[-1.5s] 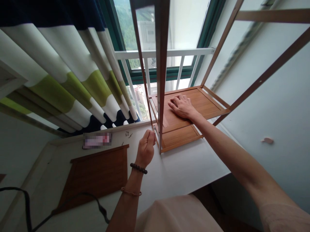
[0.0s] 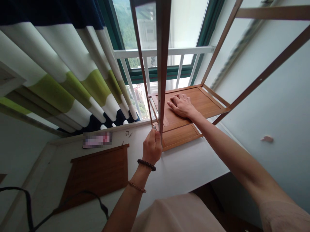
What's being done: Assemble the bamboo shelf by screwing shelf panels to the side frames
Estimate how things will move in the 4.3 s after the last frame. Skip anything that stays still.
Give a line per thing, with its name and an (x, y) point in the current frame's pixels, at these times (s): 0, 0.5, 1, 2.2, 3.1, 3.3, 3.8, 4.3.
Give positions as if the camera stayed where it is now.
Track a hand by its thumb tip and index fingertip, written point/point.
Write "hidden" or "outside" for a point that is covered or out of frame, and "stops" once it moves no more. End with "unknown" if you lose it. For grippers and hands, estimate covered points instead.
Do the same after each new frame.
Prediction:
left hand: (158, 133)/(158, 139) (157, 134)/(159, 138) (155, 133)/(154, 134) (157, 142)/(157, 139) (145, 130)/(158, 135) (144, 135)/(159, 140) (148, 125)/(158, 125) (145, 124)/(158, 124)

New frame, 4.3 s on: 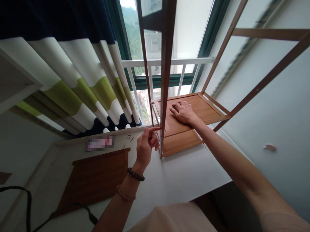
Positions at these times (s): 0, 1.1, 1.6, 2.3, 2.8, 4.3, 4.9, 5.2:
small metal Allen key: (157, 134) (152, 156) (154, 133) (159, 137) stops
left hand: (148, 128)/(160, 128) (149, 155)/(151, 155) (154, 136)/(151, 134) (159, 138)/(158, 138) (160, 139)/(158, 138) (160, 140)/(160, 140) (158, 139)/(156, 141) (157, 138)/(156, 138)
right hand: (171, 108)/(172, 108) (171, 109)/(172, 108) (170, 109)/(172, 108) (170, 109)/(172, 108) (180, 99)/(176, 103) (173, 106)/(173, 107) stops

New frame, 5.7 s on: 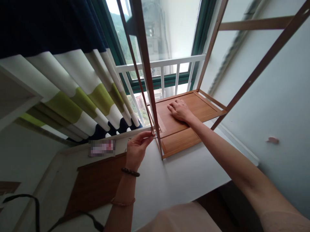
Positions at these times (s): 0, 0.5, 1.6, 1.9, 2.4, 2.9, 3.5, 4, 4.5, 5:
small metal Allen key: (155, 135) (155, 145) (151, 133) (153, 134) (153, 141) (154, 132) (154, 140) (154, 136) (153, 140) (154, 137)
left hand: (153, 137)/(151, 132) (152, 147)/(154, 143) (149, 132)/(149, 125) (150, 135)/(153, 133) (146, 147)/(156, 147) (151, 127)/(154, 123) (140, 148)/(157, 144) (144, 132)/(156, 135) (141, 137)/(153, 145) (152, 135)/(156, 135)

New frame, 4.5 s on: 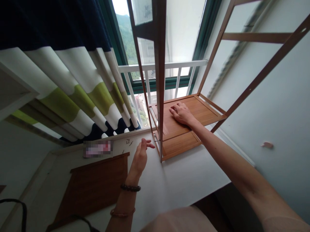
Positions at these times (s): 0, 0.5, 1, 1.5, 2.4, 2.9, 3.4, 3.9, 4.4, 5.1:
left hand: (143, 139)/(154, 148) (154, 138)/(157, 137) (156, 137)/(156, 133) (157, 140)/(158, 137) (160, 144)/(159, 143) (153, 145)/(158, 142) (155, 142)/(152, 144) (153, 139)/(156, 140) (143, 140)/(158, 141) unknown

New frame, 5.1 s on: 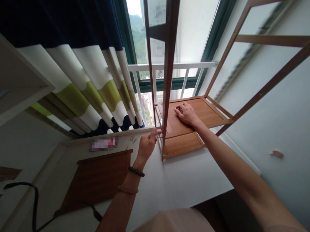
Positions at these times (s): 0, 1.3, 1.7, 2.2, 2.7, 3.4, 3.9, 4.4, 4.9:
small metal Allen key: hidden (160, 135) (162, 146) (179, 162) (187, 183) (186, 180) (186, 163) (187, 145) (192, 138)
small dark screw: hidden (162, 139) (163, 142) (163, 145) hidden hidden hidden (163, 139) hidden

